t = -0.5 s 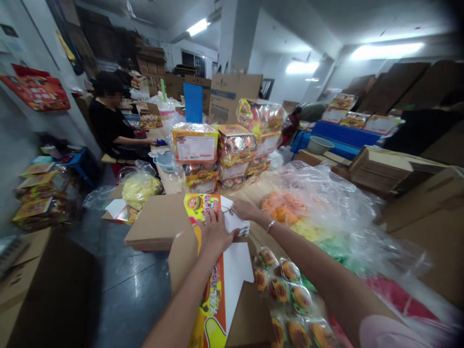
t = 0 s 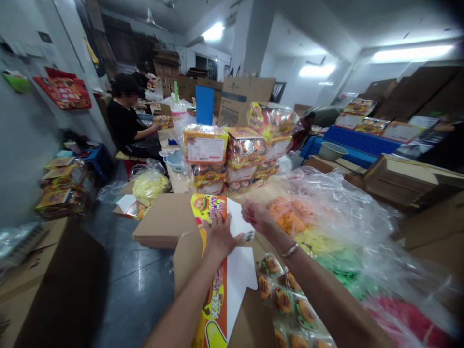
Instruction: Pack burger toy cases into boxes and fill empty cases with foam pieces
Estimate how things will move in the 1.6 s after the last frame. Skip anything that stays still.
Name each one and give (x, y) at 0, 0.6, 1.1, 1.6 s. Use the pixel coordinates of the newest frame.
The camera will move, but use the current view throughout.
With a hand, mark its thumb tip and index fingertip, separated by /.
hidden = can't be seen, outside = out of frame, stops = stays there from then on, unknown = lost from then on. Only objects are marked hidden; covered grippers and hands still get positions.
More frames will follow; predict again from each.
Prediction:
left hand: (243, 235)/(229, 214) (229, 219)/(232, 226) (204, 210)/(211, 207) outside
right hand: (245, 201)/(253, 214) (229, 245)/(229, 248) (208, 264)/(211, 240) (209, 261)/(211, 242)

